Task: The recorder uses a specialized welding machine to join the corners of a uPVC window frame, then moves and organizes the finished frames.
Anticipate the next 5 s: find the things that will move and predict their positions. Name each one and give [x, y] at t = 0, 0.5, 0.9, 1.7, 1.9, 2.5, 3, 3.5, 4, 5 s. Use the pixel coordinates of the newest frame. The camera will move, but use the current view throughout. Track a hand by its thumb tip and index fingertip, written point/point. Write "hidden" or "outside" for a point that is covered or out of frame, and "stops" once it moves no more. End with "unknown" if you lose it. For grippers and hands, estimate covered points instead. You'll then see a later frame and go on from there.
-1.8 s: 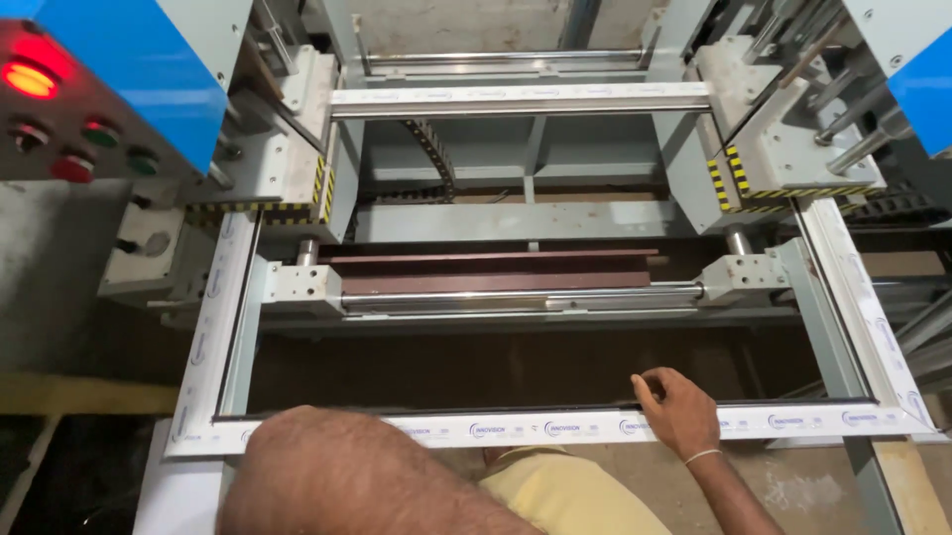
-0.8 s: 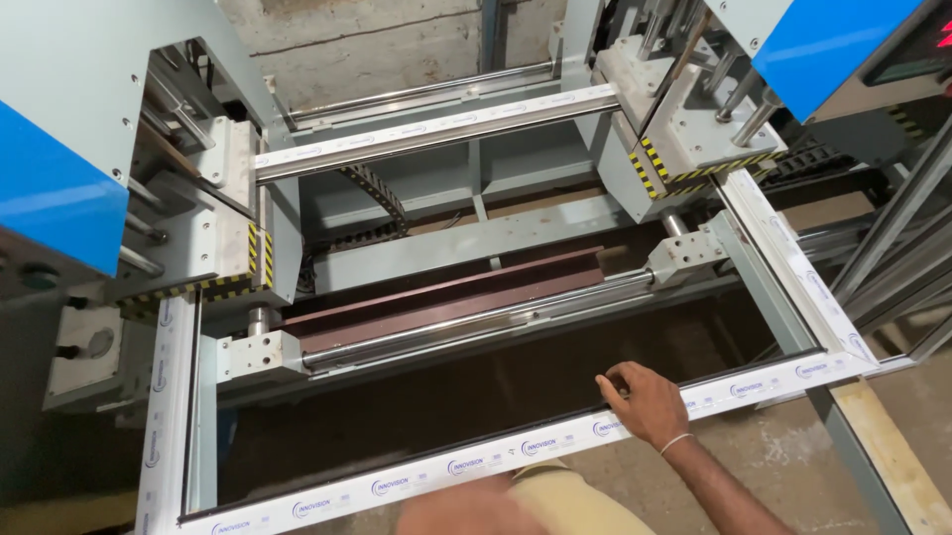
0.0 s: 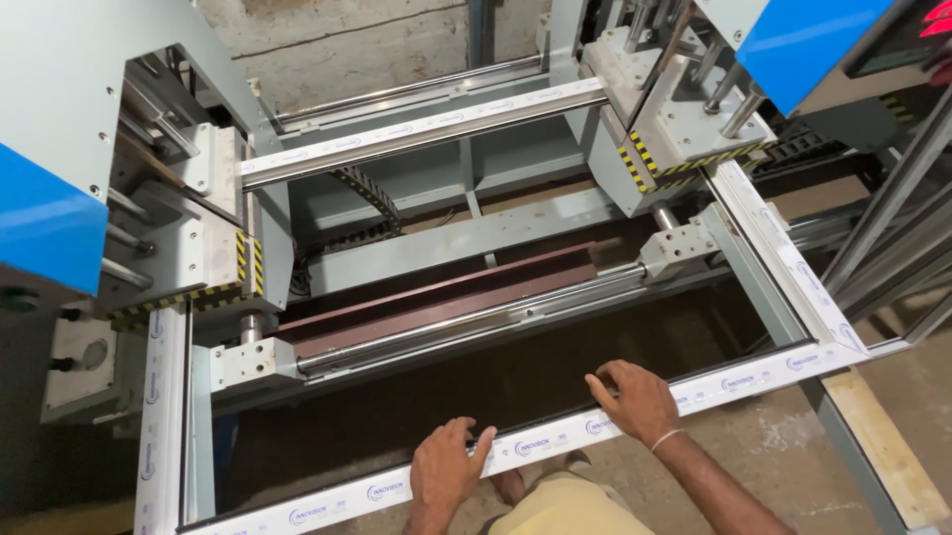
right hand: [591, 379]/[603, 379] [590, 404]/[601, 397] stops

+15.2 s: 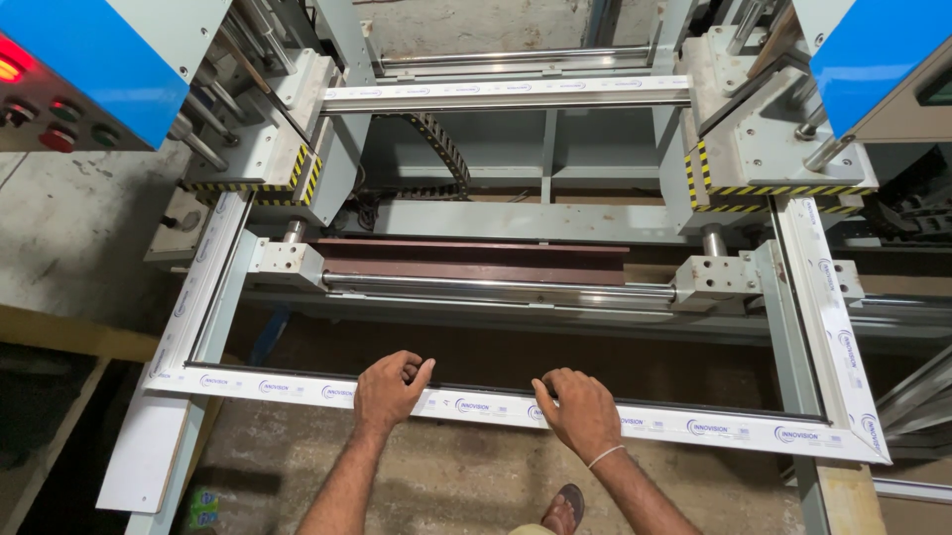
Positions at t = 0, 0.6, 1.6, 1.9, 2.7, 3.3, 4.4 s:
left hand: [431, 364]/[417, 365] [431, 363]/[417, 365] [433, 362]/[420, 363] [434, 361]/[421, 362] [434, 360]/[422, 362] [435, 361]/[421, 362] outside
right hand: [536, 385]/[551, 386] [534, 385]/[550, 387] [538, 382]/[551, 384] [541, 382]/[554, 385] [540, 382]/[551, 384] [542, 374]/[556, 374] [541, 363]/[560, 366]

